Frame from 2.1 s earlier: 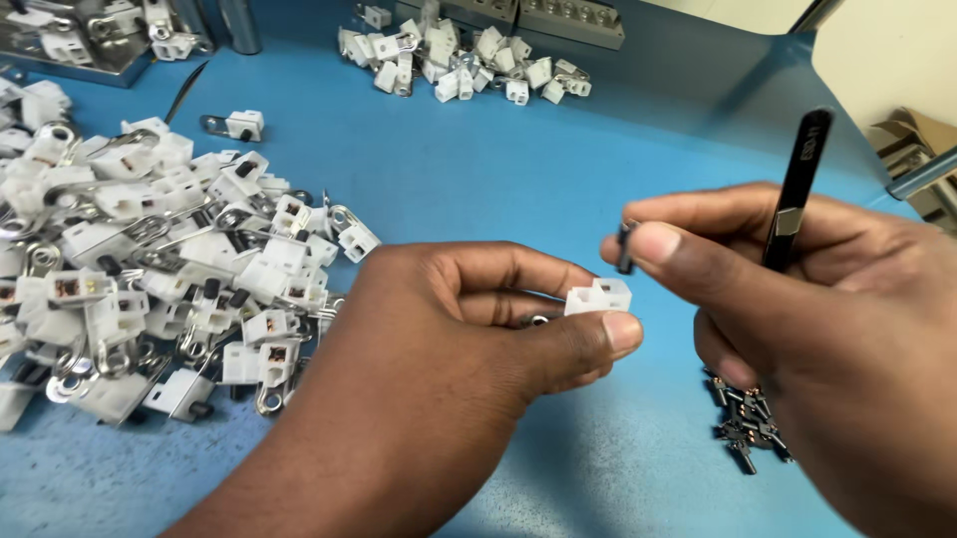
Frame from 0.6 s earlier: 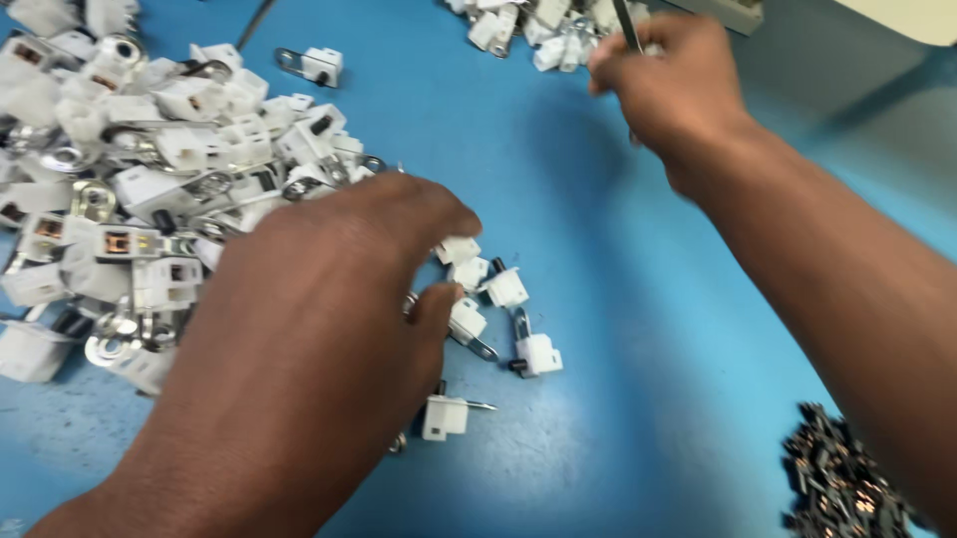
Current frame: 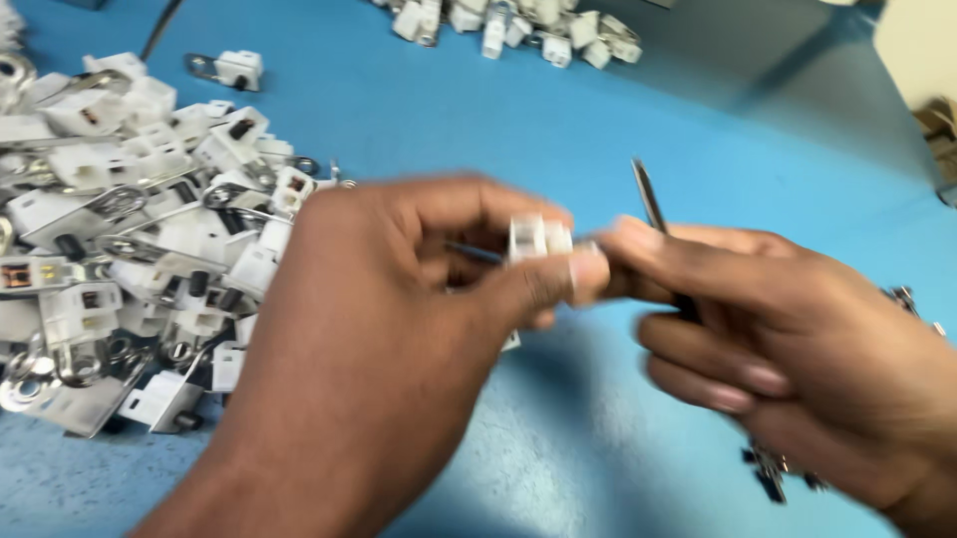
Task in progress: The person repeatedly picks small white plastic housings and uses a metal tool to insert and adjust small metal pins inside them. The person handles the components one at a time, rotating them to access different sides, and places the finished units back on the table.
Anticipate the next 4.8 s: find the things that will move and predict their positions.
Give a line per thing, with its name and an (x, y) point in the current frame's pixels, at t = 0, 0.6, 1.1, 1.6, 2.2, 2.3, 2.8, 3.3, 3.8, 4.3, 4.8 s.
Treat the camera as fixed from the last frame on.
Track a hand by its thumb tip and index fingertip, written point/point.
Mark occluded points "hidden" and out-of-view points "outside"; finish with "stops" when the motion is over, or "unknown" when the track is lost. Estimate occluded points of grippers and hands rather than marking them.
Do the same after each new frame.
black metal tweezers: (661, 232) (828, 253) (813, 328) (875, 206) (773, 170) (719, 158) outside (737, 291) (845, 305) (822, 315) (800, 311)
white plastic housing: (538, 241) (656, 351) (619, 312) (589, 317) (585, 338) (526, 328) hidden hidden hidden hidden hidden
white plastic housing: hidden hidden hidden hidden hidden hidden hidden (636, 302) (672, 392) (652, 373) (619, 358)
small black pin: hidden hidden hidden hidden hidden hidden hidden hidden hidden (753, 319) (735, 312)
left hand: (576, 277)/(535, 260) (733, 411)/(637, 413) (672, 330)/(616, 353) (651, 370)/(593, 374) (610, 398)/(555, 397) (578, 358)/(516, 350) (456, 260)/(431, 194) (664, 346)/(634, 325) (744, 445)/(662, 425) (720, 426)/(648, 404) (673, 418)/(621, 391)
right hand: (621, 240)/(597, 277) (756, 278)/(746, 265) (723, 302)/(717, 262) (928, 75)/(832, 78) (758, 158)/(704, 141) (702, 88)/(674, 62) outside (707, 342)/(693, 372) (824, 336)/(823, 338) (763, 340)/(764, 334) (754, 326)/(754, 319)

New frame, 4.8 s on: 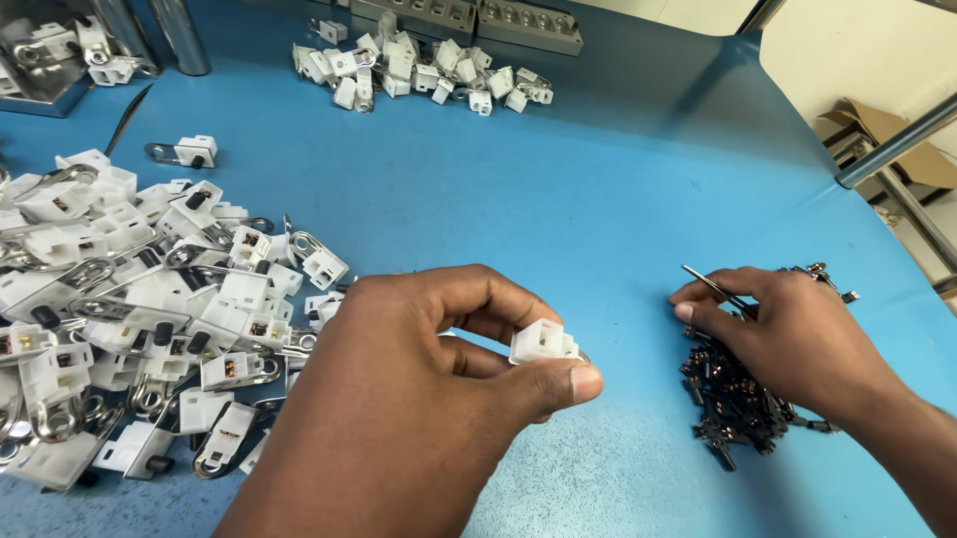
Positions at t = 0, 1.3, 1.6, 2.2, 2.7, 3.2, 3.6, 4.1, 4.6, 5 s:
black metal tweezers: (725, 294) (710, 161) (685, 151) (504, 99) (598, 181) (710, 278) (749, 275) (714, 230) (685, 126) (623, 99)
white plastic housing: (544, 344) (561, 328) (565, 329) (406, 339) hidden hidden hidden hidden hidden hidden
white plastic housing: hidden hidden hidden hidden hidden (562, 326) (583, 327) (554, 285) (499, 277) (505, 252)
small black pin: (673, 305) (569, 321) (572, 319) hidden hidden hidden hidden hidden hidden hidden
left hand: (590, 384)/(554, 374) (624, 368)/(551, 350) (609, 383)/(536, 380) (442, 346)/(421, 344) (401, 306)/(374, 271) (602, 358)/(560, 370) (637, 349)/(603, 357) (590, 307)/(560, 320) (523, 313)/(493, 303) (538, 277)/(523, 280)
right hand: (689, 314)/(692, 308) (740, 133)/(691, 133) (681, 144)/(645, 132) (494, 123)/(499, 132) (461, 90)/(478, 61) (672, 319)/(666, 337) (726, 313)/(729, 306) (627, 276)/(632, 250) (703, 97)/(659, 107) (535, 66)/(520, 69)

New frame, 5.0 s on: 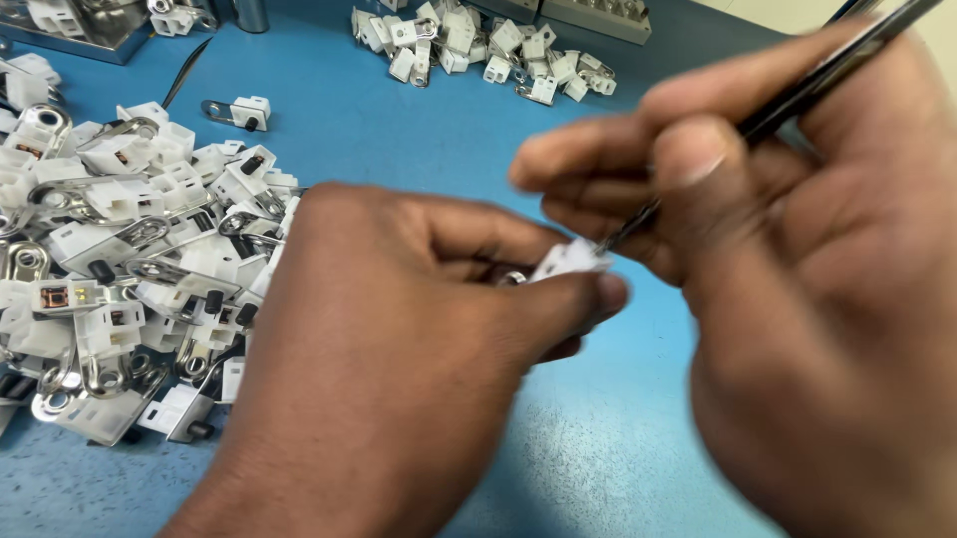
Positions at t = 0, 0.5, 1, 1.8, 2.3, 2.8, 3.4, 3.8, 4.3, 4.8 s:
black metal tweezers: (770, 120) (588, 44) (643, 217) (910, 206) (719, 376) (762, 211) (703, 229) (587, 122) (509, 53) (592, 304)
white plastic housing: (570, 262) (371, 238) hidden hidden hidden hidden hidden hidden hidden hidden
white plastic housing: hidden hidden (548, 272) (655, 346) (581, 349) (554, 367) (543, 359) (439, 306) (325, 229) hidden
small black pin: hidden hidden hidden (777, 251) (691, 298) (579, 360) hidden hidden hidden hidden
left hand: (605, 295)/(582, 292) (380, 268)/(379, 209) (566, 296)/(536, 270) (709, 380)/(671, 389) (613, 395)/(586, 387) (571, 421)/(543, 411) (556, 408)/(539, 402) (461, 330)/(424, 311) (325, 257)/(320, 207) (515, 390)/(499, 349)
right hand: (670, 71)/(641, 70) (562, 92)/(572, 71) (622, 303)/(625, 270) (827, 234)/(786, 243) (660, 386)/(645, 360) (764, 212)/(715, 208) (625, 233)/(596, 234) (568, 162)/(566, 165) (505, 86)/(520, 61) (562, 362)/(550, 353)

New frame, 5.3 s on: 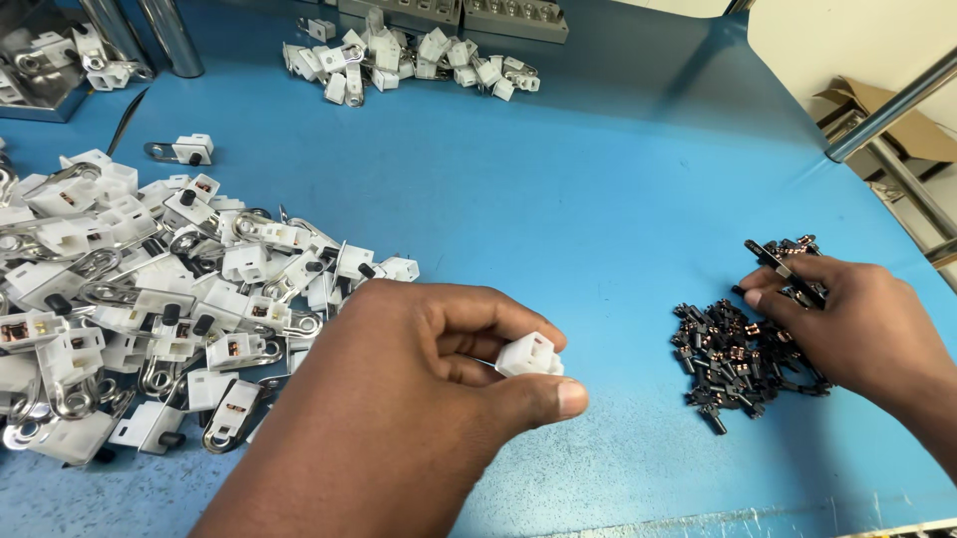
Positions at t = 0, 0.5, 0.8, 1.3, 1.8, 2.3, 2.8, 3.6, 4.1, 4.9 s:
black metal tweezers: (788, 276) (818, 235) (686, 260) (508, 276) (520, 227) (579, 115) (562, 104) (710, 240) (762, 288) (884, 167)
white plastic housing: (528, 357) (540, 364) (535, 345) (464, 340) (472, 323) (494, 306) (417, 319) hidden hidden hidden
white plastic housing: hidden hidden hidden hidden hidden hidden hidden (474, 282) (526, 356) (782, 339)
small black pin: (739, 290) (749, 246) (578, 325) (538, 320) (483, 314) (503, 297) hidden hidden hidden hidden
left hand: (576, 399)/(550, 384) (595, 402)/(554, 399) (591, 393)/(545, 386) (521, 354)/(490, 342) (531, 362)/(490, 340) (516, 370)/(457, 364) (443, 335)/(407, 330) (500, 313)/(488, 264) (579, 394)/(545, 378) (861, 357)/(796, 347)
right hand: (758, 304)/(763, 299) (748, 258)/(750, 250) (655, 334)/(654, 303) (470, 353)/(473, 330) (511, 274)/(520, 276) (528, 105)/(516, 77) (557, 138)/(546, 109) (520, 280)/(531, 323) (738, 315)/(719, 306) (792, 228)/(755, 219)

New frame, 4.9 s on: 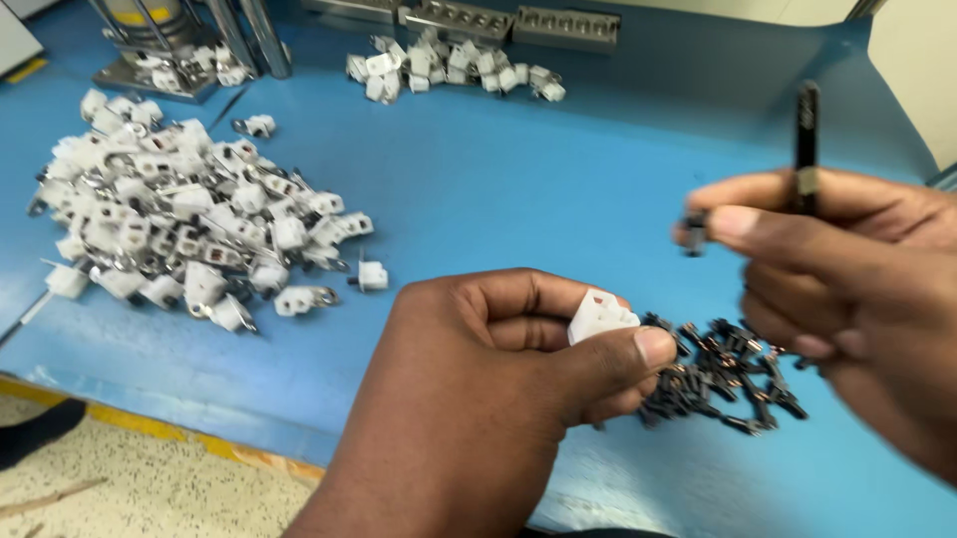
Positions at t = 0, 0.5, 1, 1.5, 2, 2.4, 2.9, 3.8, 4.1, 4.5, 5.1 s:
black metal tweezers: (806, 172) (680, 269) (506, 150) (253, 83) (546, 143) (591, 82) (574, 84) (829, 285) (810, 245) (579, 248) (440, 151)
white plastic housing: (601, 317) (590, 350) (428, 308) (302, 259) (389, 277) (255, 173) hidden hidden hidden hidden hidden
white plastic housing: hidden hidden hidden hidden (464, 73) (576, 99) (561, 86) (484, 344) (489, 339) (428, 307) (311, 285)
small black pin: (694, 232) (591, 340) (435, 299) hidden hidden hidden hidden hidden hidden hidden hidden
small black pin: hidden hidden hidden hidden hidden hidden hidden (789, 300) (774, 299) (483, 279) (346, 285)
left hand: (651, 340)/(634, 335) (637, 368)/(615, 366) (453, 339)/(440, 327) (307, 300)/(303, 304) (416, 281)/(405, 307) (293, 186)/(272, 184) (415, 190)/(416, 164) (507, 370)/(502, 373) (511, 367)/(511, 362) (453, 341)/(458, 341) (324, 321)/(332, 318)
right hand: (695, 229)/(679, 220) (675, 304)/(636, 285) (477, 155)/(479, 147) (214, 80)/(246, 66) (522, 159)/(517, 153) (572, 107)/(593, 111) (552, 100)/(578, 108) (798, 323)/(823, 324) (760, 292)/(780, 286) (516, 299)/(530, 277) (454, 143)/(432, 153)

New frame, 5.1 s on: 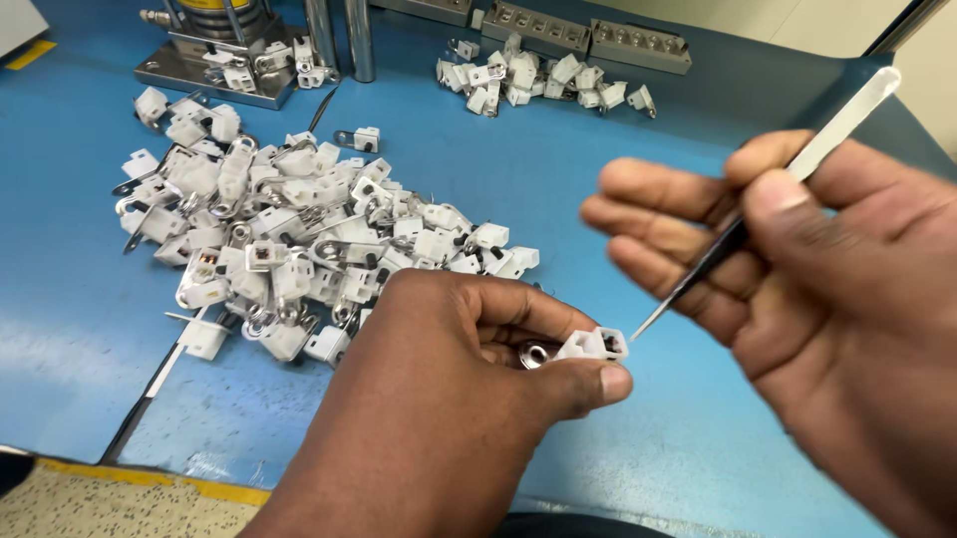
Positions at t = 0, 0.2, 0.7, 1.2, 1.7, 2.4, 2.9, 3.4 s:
black metal tweezers: (766, 202) (789, 198) (721, 143) (690, 95) (907, 295) (890, 190) (757, 188) (787, 157)
white plastic housing: (591, 347) (616, 345) (450, 238) hidden hidden hidden hidden hidden
white plastic housing: (641, 100) (641, 100) (641, 100) (644, 94) (682, 329) (687, 336) (607, 315) (641, 301)
small black pin: hidden hidden hidden hidden hidden (762, 252) (610, 304) (646, 292)
left hand: (613, 389)/(579, 377) (637, 393)/(598, 383) (462, 259)/(460, 228) (469, 198)/(459, 153) (734, 358)/(663, 358) (736, 372)/(688, 353) (648, 347)/(610, 339) (690, 337)/(624, 317)
right hand: (795, 195)/(748, 202) (718, 189)/(681, 183) (703, 114)/(695, 108) (643, 92)/(650, 100) (860, 314)/(856, 312) (814, 251)/(782, 259) (718, 178)/(675, 183) (758, 156)/(711, 154)

